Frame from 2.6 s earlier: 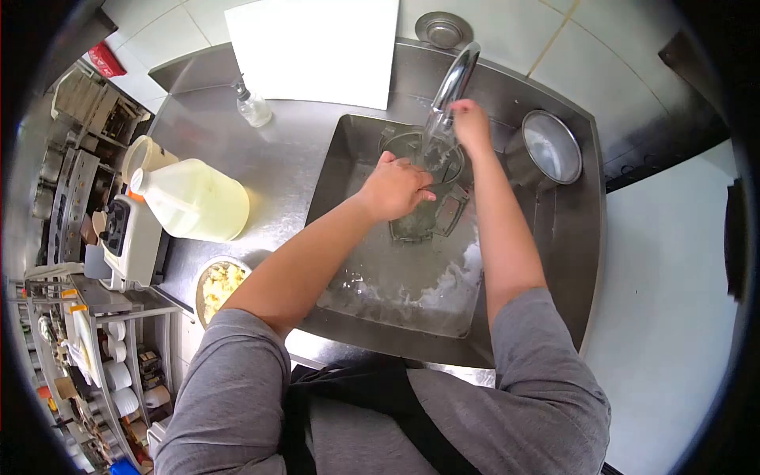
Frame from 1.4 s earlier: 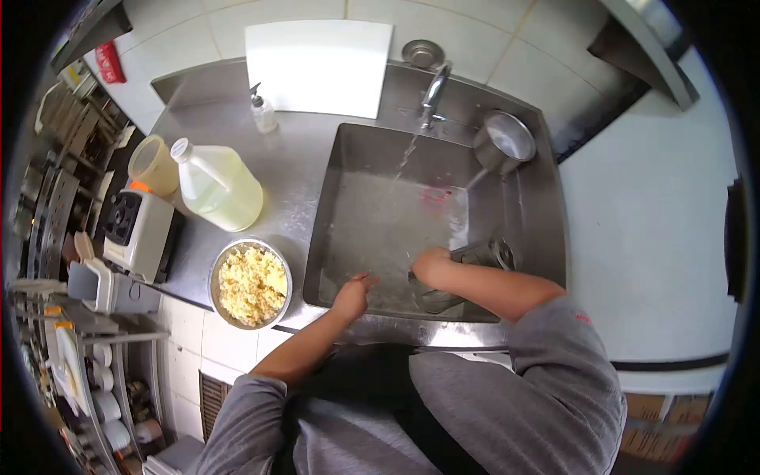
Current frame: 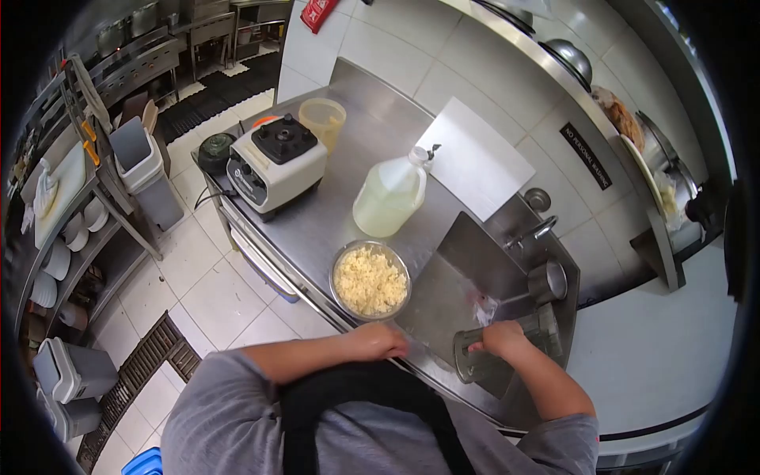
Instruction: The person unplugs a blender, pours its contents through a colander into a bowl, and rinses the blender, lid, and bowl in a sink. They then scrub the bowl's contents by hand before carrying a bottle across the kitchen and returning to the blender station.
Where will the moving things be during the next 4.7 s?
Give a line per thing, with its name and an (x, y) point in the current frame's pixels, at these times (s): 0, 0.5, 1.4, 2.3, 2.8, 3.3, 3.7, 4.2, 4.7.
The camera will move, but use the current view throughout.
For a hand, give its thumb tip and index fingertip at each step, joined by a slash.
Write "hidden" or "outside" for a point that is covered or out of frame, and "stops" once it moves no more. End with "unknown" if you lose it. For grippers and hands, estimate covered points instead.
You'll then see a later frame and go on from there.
clear blender jar: (508, 348) (488, 337) (476, 292) (442, 190) stops
black round blender lid: (216, 152) (216, 152) (230, 136) (308, 159) (512, 255) (519, 258) (517, 265) (524, 264) (519, 253)
left hand: (400, 354)/(408, 349) (217, 310)/(198, 271) (220, 165)/(233, 129) (247, 168)/(282, 146) (477, 235)/(494, 251) (498, 242)/(504, 260) (499, 248)/(503, 265) (504, 251)/(502, 252) (500, 259)/(499, 248)
right hand: (468, 352)/(491, 341) (460, 333)/(477, 328) (449, 331)/(458, 328) (425, 227)/(427, 227) (501, 265)/(511, 254) (508, 266)/(514, 254) (522, 260)/(511, 256) (526, 273)/(532, 265) (513, 258)/(520, 262)

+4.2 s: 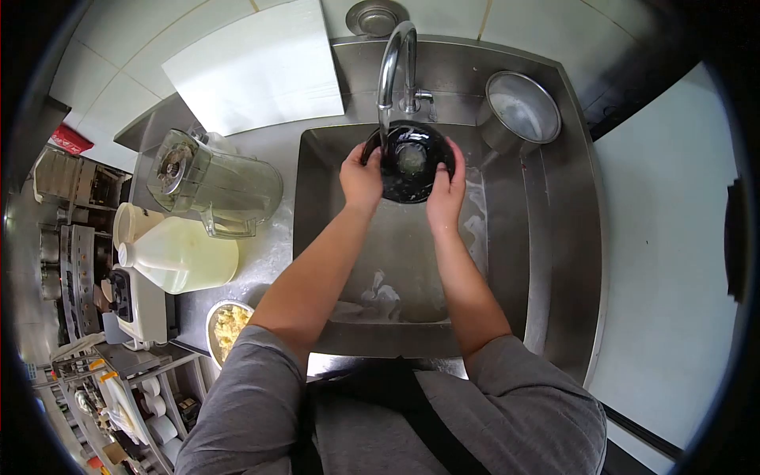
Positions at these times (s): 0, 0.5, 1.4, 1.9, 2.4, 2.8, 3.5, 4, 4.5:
black round blender lid: (408, 162) (386, 148) (400, 152) (379, 155) (385, 221) (369, 266) (367, 291) (166, 160) (167, 171)
left hand: (376, 151)/(379, 150) (372, 174)/(363, 155) (376, 182)/(365, 139) (395, 183)/(362, 143) (385, 227)/(366, 200) (362, 298)/(385, 270) (350, 329)/(374, 317) (169, 219)/(145, 174) (176, 232)/(135, 187)
right hand: (435, 162)/(439, 139) (400, 148)/(424, 138) (406, 139)/(399, 133) (396, 130)/(394, 121) (421, 108)/(423, 107) (390, 234)/(396, 230) (387, 285)/(391, 262) (305, 245)/(315, 211) (442, 298)/(448, 280)

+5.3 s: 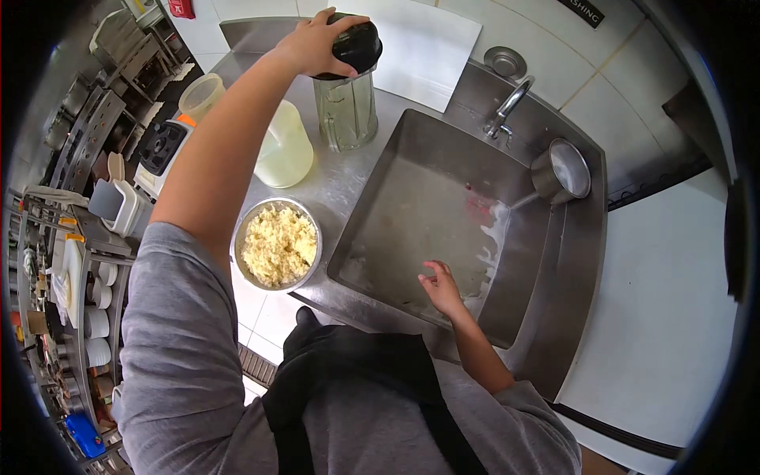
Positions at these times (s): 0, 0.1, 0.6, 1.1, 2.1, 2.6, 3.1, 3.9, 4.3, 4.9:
black round blender lid: (353, 46) (353, 41) (356, 9) (356, 25) (348, 24) stops
steel bowl of chopped yellow food: (277, 243) (277, 243) (277, 243) (277, 243) (276, 244) (309, 236) (354, 169) (354, 152) (345, 164) (273, 95)
plastic gallon bleach jug: (283, 148) (283, 148) (283, 148) (283, 148) (283, 148) (283, 148) (283, 148) (283, 148) (258, 140) (222, 196)
left hand: (352, 60)/(363, 20) (350, 60)/(362, 15) (358, 18)/outside (354, 48)/(361, 3) (235, 248)/(235, 239) (239, 246)/(242, 228) (259, 139)/(266, 130) (204, 287)/(207, 282) (249, 142)/(258, 130) (181, 220)/(187, 209)
right hand: (420, 276)/(425, 263) (421, 280)/(426, 267) (431, 297)/(438, 284) (429, 293)/(436, 282) (309, 267)/(316, 261) (321, 269)/(320, 262) (362, 200)/(358, 195) (378, 169)/(379, 173) (365, 187)/(372, 181) (297, 106)/(301, 100)

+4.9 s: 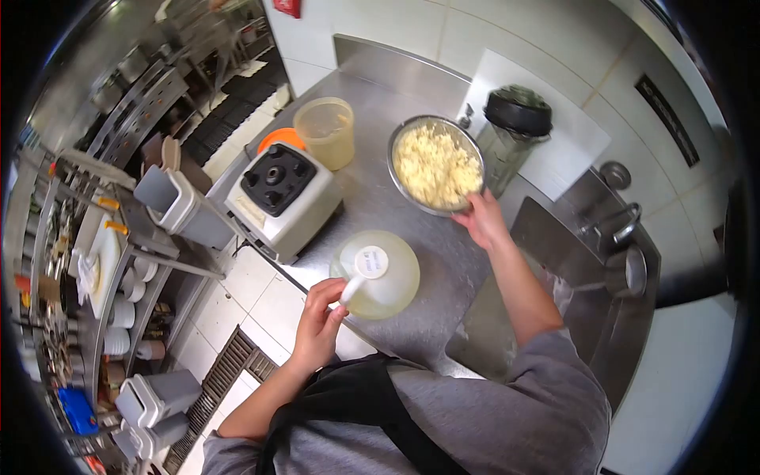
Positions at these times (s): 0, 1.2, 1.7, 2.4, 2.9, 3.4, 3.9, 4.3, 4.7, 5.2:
steel bowl of chopped yellow food: (436, 165) (417, 112) stops
plastic gallon bleach jug: (374, 273) (339, 302) (329, 306) (360, 310) (381, 306) (385, 302) (386, 302) (384, 303) (367, 303) (331, 285)
small flat yellow packet: hidden hidden hidden hidden (162, 264) (162, 264) (234, 418) (276, 414) (310, 372) hidden
left hand: (340, 306)/(346, 292) (197, 369)/(193, 358) (193, 402)/(191, 395) (222, 394)/(224, 392) (268, 380)/(259, 364) (237, 396)/(246, 386) (228, 426)/(231, 422) (277, 422)/(283, 421) (302, 384)/(306, 382) (260, 371)/(263, 371)
right hand: (467, 192)/(465, 182) (361, 327)/(372, 305) (341, 286)/(347, 279) (411, 296)/(406, 310) (429, 296)/(420, 287) (433, 283)/(425, 280) (437, 277)/(434, 281) (436, 274)/(433, 283) (411, 268)/(411, 282) (350, 223)/(358, 247)

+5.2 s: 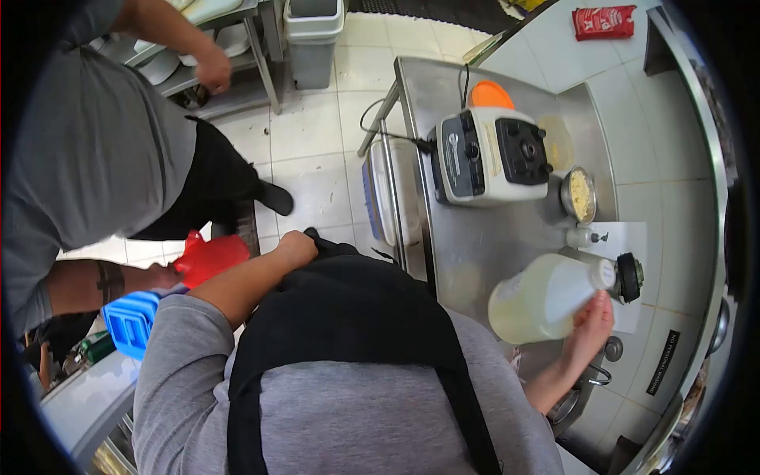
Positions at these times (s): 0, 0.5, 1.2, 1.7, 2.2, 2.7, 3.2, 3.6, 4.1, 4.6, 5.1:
plastic gallon bleach jug: (549, 298) (625, 215) outside outside outside outside outside outside outside outside (592, 5)
left hand: (304, 255)/(303, 256) (276, 183)/(274, 187) (279, 62)/(277, 68) outside/(341, 1) outside outside outside outside outside outside outside
right hand: (603, 292)/(591, 303) (721, 230)/(709, 209) outside unknown

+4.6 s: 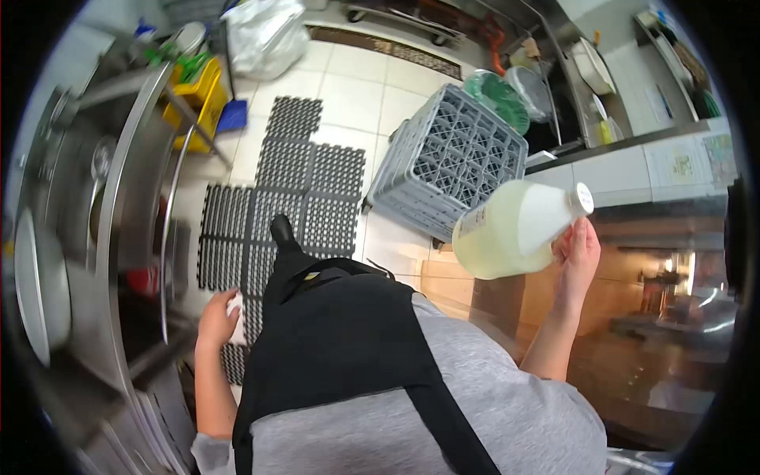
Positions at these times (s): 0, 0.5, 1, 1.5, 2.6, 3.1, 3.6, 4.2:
plastic gallon bleach jug: (517, 228) (480, 67) (494, 24) (499, 18) (525, 58) (533, 64) hidden hidden
left hand: (235, 307)/(235, 289) (244, 36)/(250, 26) (250, 57)/(246, 60) outside outside outside outside outside
right hand: (581, 213)/(569, 231) (529, 58)/(521, 67) (517, 24)/(513, 27) (517, 21)/(515, 21) (542, 65)/(537, 65) (540, 67)/(538, 69) (490, 53)/(490, 58) (372, 20)/(371, 28)

